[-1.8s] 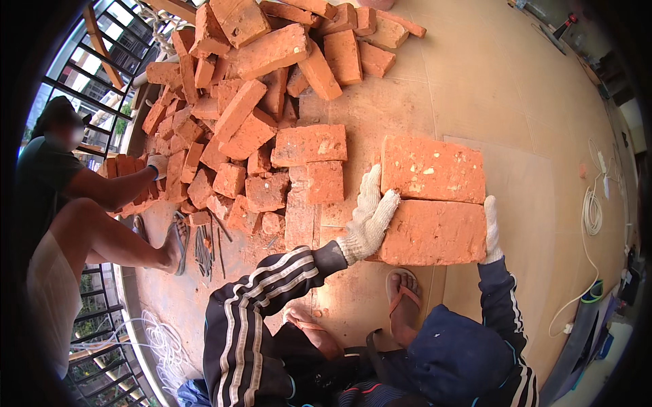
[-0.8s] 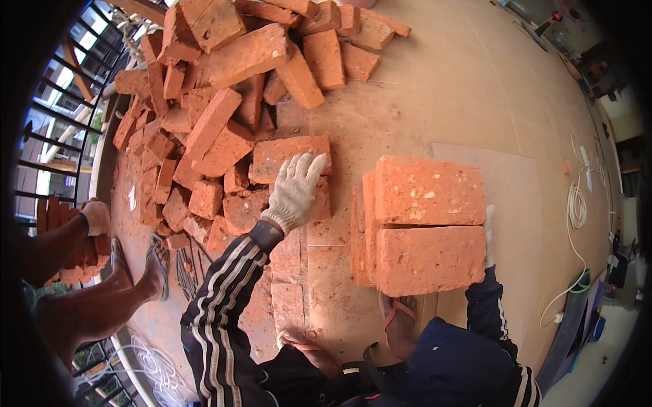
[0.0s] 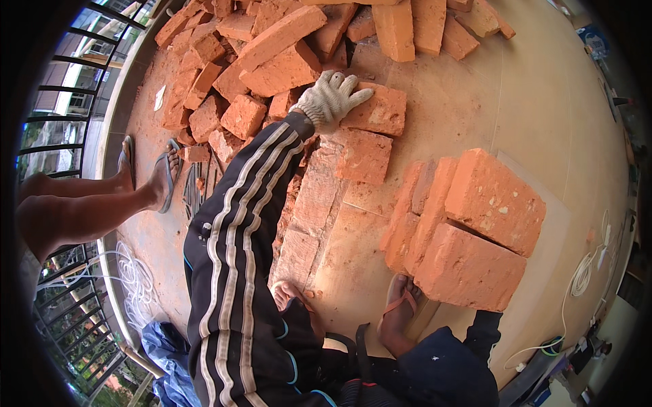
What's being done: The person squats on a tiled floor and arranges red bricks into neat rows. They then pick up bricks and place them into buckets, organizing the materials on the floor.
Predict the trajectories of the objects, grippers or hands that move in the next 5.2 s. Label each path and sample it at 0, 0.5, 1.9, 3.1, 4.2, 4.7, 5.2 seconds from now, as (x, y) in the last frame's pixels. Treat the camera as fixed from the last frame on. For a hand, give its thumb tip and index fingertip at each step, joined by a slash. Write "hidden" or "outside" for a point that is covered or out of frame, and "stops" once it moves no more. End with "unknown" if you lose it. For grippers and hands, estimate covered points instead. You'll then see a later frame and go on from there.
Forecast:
red brick with pale ring mark: (365, 107) (367, 109) (473, 94) (449, 134) (460, 123) (482, 126) (482, 126)
plain red brick: (502, 23) (502, 23) (502, 23) (517, 35) (464, 95) (485, 96) (485, 96)
left hand: (336, 117)/(367, 89) (329, 130)/(364, 92) (478, 116)/(444, 142) (457, 149)/(430, 153) (468, 148)/(439, 169) (479, 167)/(457, 182) (507, 152)/(488, 162)
right hand: (517, 276)/(502, 258) (494, 289)/(484, 279) (636, 191)/(629, 189) (530, 59)/(509, 25) (462, 105)/(447, 79) (483, 27)/(479, 5) outside

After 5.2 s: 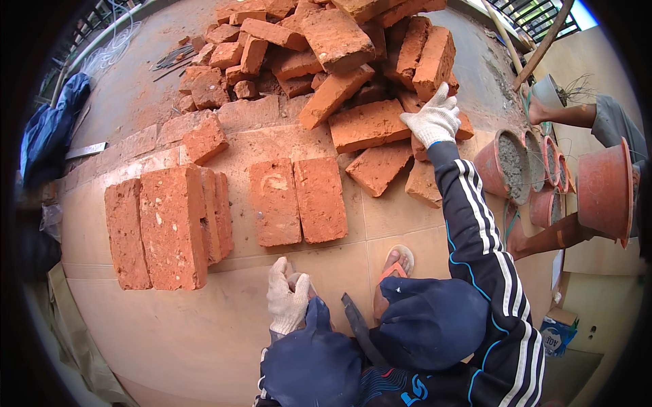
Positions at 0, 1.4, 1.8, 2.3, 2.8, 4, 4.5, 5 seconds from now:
red brick with dark knot: (418, 110) (369, 178) (284, 177) (290, 174) (285, 177) (293, 176) (289, 174) (288, 174)
orange brick: (369, 125) (369, 125) (369, 125) (353, 137) (359, 218) (303, 226) (303, 226) (293, 227)
left hand: (304, 277)/(281, 261) (274, 233)/(256, 219) (261, 180)/(240, 170) (261, 164)/(240, 153) (243, 165)/(238, 154) (239, 186)/(235, 170) (240, 195)/(234, 177) (228, 214)/(233, 207)
right hand: (406, 114)/(447, 87) (407, 206)/(390, 146) (322, 195)/(295, 157) (377, 160)/(362, 117) (389, 237)/(370, 196) (320, 156)/(325, 141) (331, 169)/(336, 151) (330, 210)/(337, 189)

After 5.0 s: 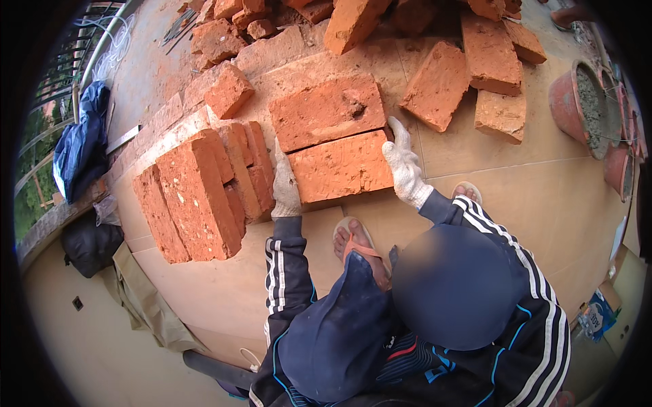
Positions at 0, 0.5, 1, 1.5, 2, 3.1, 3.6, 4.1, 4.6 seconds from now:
pitted red brick: (491, 53) (491, 53) (483, 53) (375, 114) (361, 129) (370, 151) stops
yellowish brick: (500, 115) (500, 115) (500, 115) (500, 115) (500, 115) (511, 107) (326, 268) (279, 181) (289, 153)
left hand: (273, 159)/(279, 149) (279, 187)/(267, 177) (334, 233)/(315, 221) (313, 161)/(289, 145) (332, 144)/(303, 117) (353, 219)/(324, 192) (365, 235)/(322, 164) (343, 185)/(273, 173) (345, 191)/(289, 174)
right hand: (383, 145)/(391, 119) (467, 105)/(497, 78) (471, 64)/(496, 32) (374, 132)/(411, 68) (387, 93)/(402, 74) (507, 112)/(525, 78) (457, 223)/(322, 199) (308, 113)/(255, 159) (283, 112)/(284, 89)

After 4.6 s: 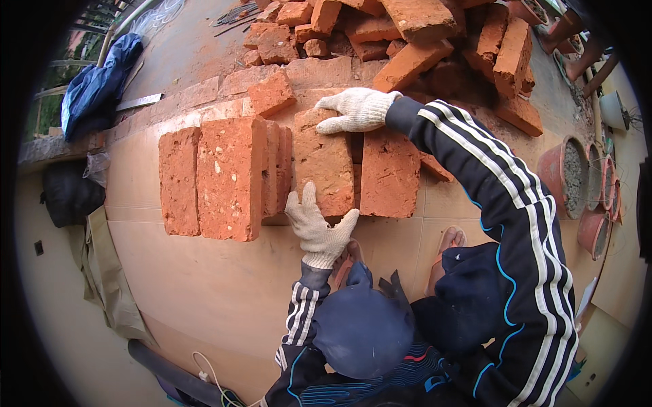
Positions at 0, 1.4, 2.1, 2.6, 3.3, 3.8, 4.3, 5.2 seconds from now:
yellowish brick: (324, 163) (332, 185) (332, 185) (332, 185) (332, 185) (332, 185) hidden hidden
rough red brick: (436, 167) (453, 144) (347, 133) (355, 127) stops
speckled red brick: (512, 56) (512, 56) (512, 56) (512, 56) (511, 50) (466, 180) (352, 201) (370, 202)
left hand: (353, 213)/(309, 184) (340, 250)/(313, 232) (370, 215)/(315, 213) (340, 221)/(295, 217) (327, 257)/(311, 248) (332, 248)/(309, 230) (342, 207)/(300, 185) (310, 224)/(278, 199)
right hand: (321, 127)/(322, 108) (443, 158)/(470, 123) (384, 155)/(332, 110) (496, 135)/(498, 113) (480, 40)/(516, 59) (475, 211)/(486, 141) (390, 220)/(385, 176) (466, 85)/(486, 74)

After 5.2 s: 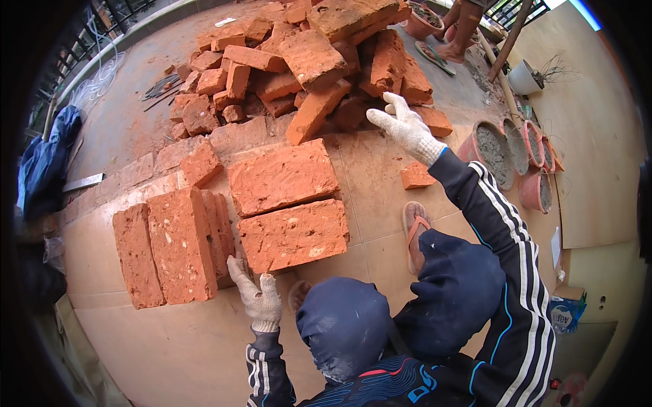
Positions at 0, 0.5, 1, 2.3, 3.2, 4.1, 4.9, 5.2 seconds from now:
brownish brick with hole and grooves: (352, 15) (344, 11) (342, 19) (265, 235) (254, 217) stops
wrinkled orange-red brick: hidden hidden hidden (367, 27) (357, 27) (317, 218) (317, 197) (317, 197)
smooth orange brick: (317, 111) (317, 111) (317, 111) (317, 111) (317, 111) hidden (353, 128) (357, 136)
left hand: (265, 273)/(230, 257) (283, 328)/(265, 328) (316, 360)/(297, 361) (265, 261)/(241, 256) (358, 386)/(302, 346) (379, 396)/(305, 325) (338, 388)/(287, 338) (371, 364)/(309, 361)
right hand: (371, 113)/(390, 97) (368, 20)/outside (376, 22)/outside (291, 196)/(236, 234) (392, 22)/(347, 2) (342, 173)/(306, 204) (331, 117)/(308, 86) (352, 137)/(336, 108)

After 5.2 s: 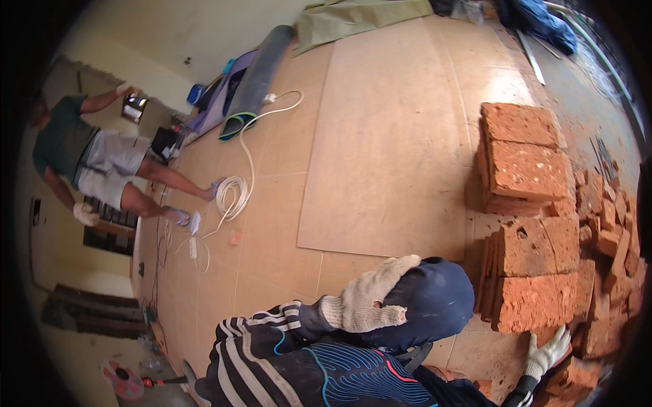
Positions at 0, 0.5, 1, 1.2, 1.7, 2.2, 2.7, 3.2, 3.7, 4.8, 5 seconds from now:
smooth orange brick: (550, 344) (538, 348) (527, 352) (509, 361) (512, 347) stops
dusty red brick: (592, 304) (592, 304) (592, 304) (592, 304) (592, 304) (592, 304) (591, 301) (569, 343) outside (499, 400) (499, 396)
left hand: (413, 313)/(421, 257) (412, 328)/(422, 266) (401, 286)/(413, 250) (415, 286)/(429, 254) (427, 287)/(444, 256) (417, 293)/(437, 261) (412, 289)/(432, 260) (412, 263)/(439, 244) (429, 293)/(473, 326) (477, 343)/(507, 322) (487, 344)/(514, 316)
right hand: (547, 341)/(575, 329) (545, 354)/(571, 324) (504, 353)/(530, 371) (496, 354)/(512, 379) (509, 329)/(530, 359) (512, 334)/(534, 356) (562, 294)/(592, 282) (539, 337)/(571, 337) outside (491, 382)/(499, 401) (491, 385)/(495, 403)

